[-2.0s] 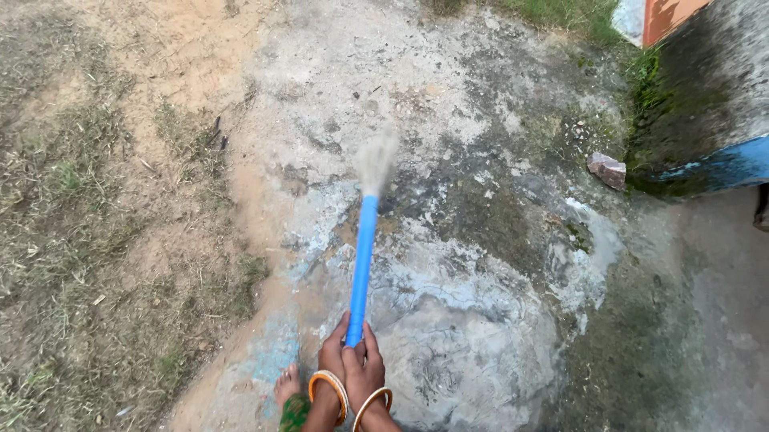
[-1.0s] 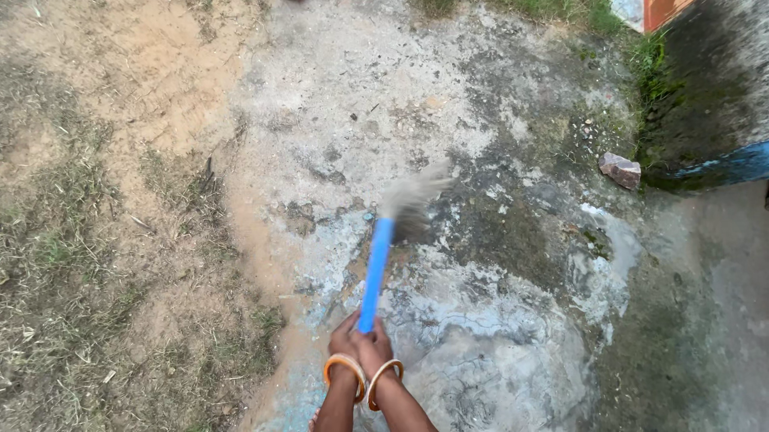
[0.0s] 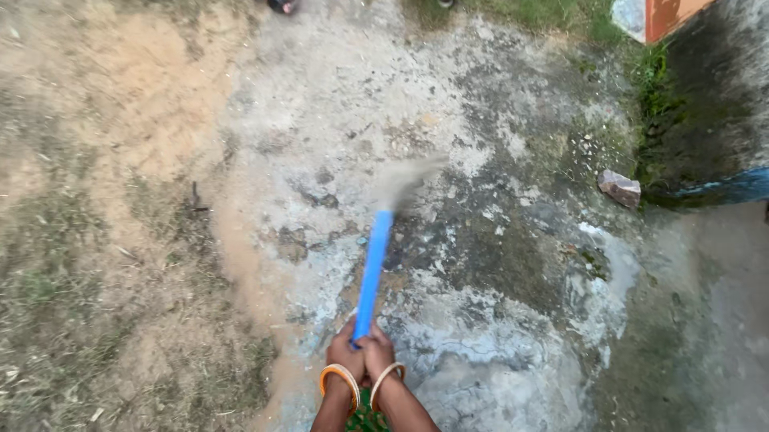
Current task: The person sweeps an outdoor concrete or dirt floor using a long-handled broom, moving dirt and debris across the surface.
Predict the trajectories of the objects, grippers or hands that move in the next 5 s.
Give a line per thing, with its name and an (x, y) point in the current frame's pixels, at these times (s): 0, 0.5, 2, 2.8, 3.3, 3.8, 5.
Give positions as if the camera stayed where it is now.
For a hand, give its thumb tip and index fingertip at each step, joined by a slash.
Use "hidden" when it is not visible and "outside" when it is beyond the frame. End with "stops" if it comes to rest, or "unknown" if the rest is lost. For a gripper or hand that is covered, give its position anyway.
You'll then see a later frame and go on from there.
grass broom with blue handle: (379, 240) (320, 221) (335, 245) (253, 261) (444, 204) (316, 155) (438, 123)
left hand: (367, 340)/(355, 317) (363, 337)/(339, 319) (349, 359)/(332, 340) (326, 351)/(308, 339) (410, 291)/(400, 264) (351, 246)/(356, 235) (407, 174)/(404, 176)
right hand: (359, 341)/(358, 323) (355, 347)/(359, 319) (339, 370)/(346, 334) (307, 363)/(308, 335) (398, 283)/(411, 267) (364, 252)/(367, 233) (400, 192)/(405, 182)

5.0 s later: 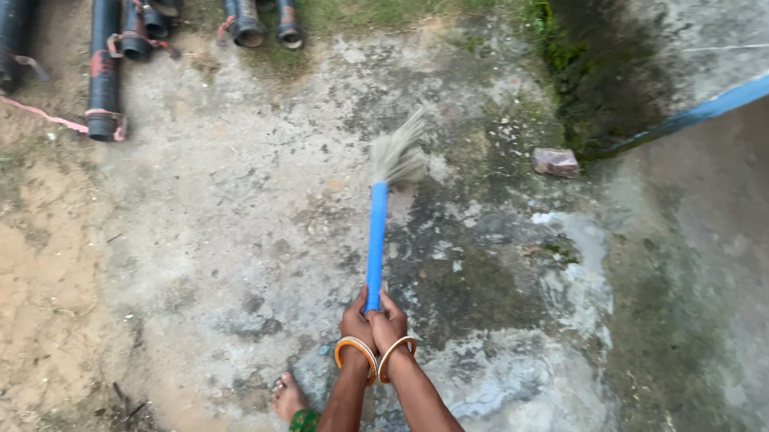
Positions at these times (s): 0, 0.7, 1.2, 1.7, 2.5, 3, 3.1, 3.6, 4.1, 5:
grass broom with blue handle: (379, 211) (337, 167) (200, 172) (221, 259) (219, 335) (268, 316) (271, 337) (115, 411) (202, 277) (42, 275)
left hand: (367, 297)/(364, 292) (333, 254)/(333, 250) (252, 251)/(282, 251) (260, 342)/(274, 333) (259, 407)/(274, 389) (269, 426)/(299, 400) (268, 431)/(297, 405) outside/(255, 423) (226, 362)/(247, 350) (152, 312)/(177, 305)
right hand: (366, 314)/(368, 291) (335, 266)/(341, 247) (282, 267)/(280, 244) (275, 352)/(274, 321) (269, 415)/(260, 392) outside/(294, 404) outside/(290, 411) outside (246, 369)/(241, 348) (160, 312)/(151, 305)

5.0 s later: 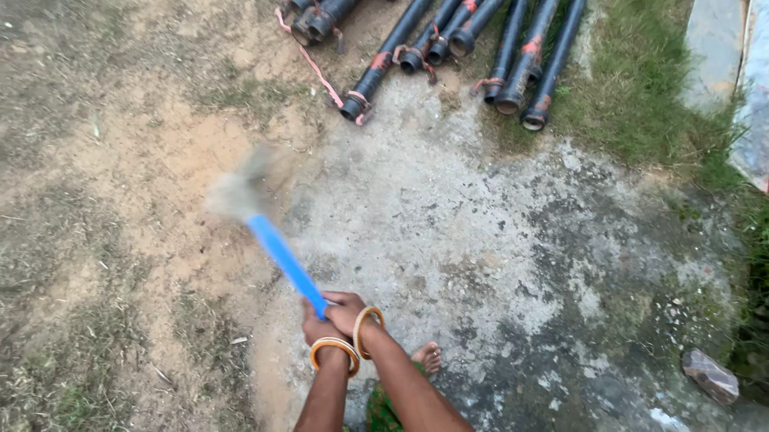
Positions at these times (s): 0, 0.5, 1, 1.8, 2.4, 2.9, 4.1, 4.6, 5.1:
grass broom with blue handle: (267, 235) (393, 163) (383, 149) (458, 164) (273, 218) (405, 172) (215, 285) (331, 214) (526, 235)
left hand: (311, 300)/(324, 303) (389, 272)/(382, 253) (400, 233)/(378, 219) (422, 244)/(406, 228) (348, 271)/(337, 268) (375, 265)/(363, 248) (274, 356)/(260, 348) (345, 320)/(322, 300) (464, 312)/(463, 282)
right hand: (324, 307)/(317, 297) (383, 286)/(396, 263) (401, 235)/(420, 229) (402, 234)/(402, 250) (347, 293)/(348, 277) (355, 263)/(373, 264) (253, 388)/(266, 370) (327, 338)/(340, 320) (444, 309)/(453, 315)

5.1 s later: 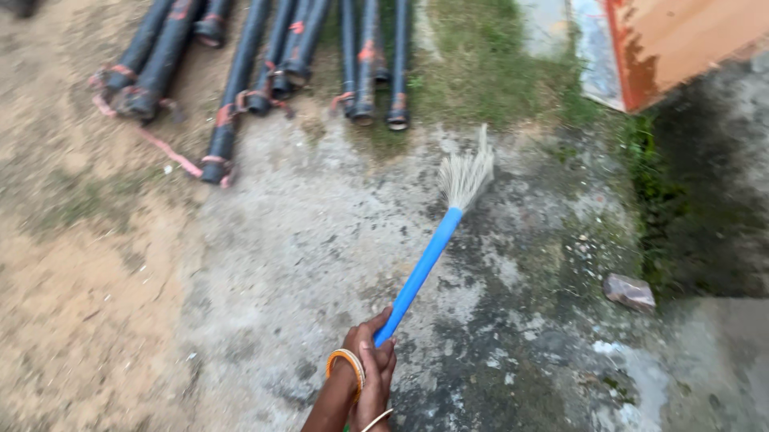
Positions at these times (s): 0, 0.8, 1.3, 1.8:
grass broom with blue handle: (439, 240) (492, 210) (450, 131) (524, 143)
left hand: (389, 341)/(386, 306) (434, 288)/(429, 260) (446, 240)/(423, 220) (476, 228)/(460, 203)
right hand: (368, 345)/(387, 339) (414, 288)/(427, 292) (443, 241)/(451, 238) (483, 200)/(500, 210)

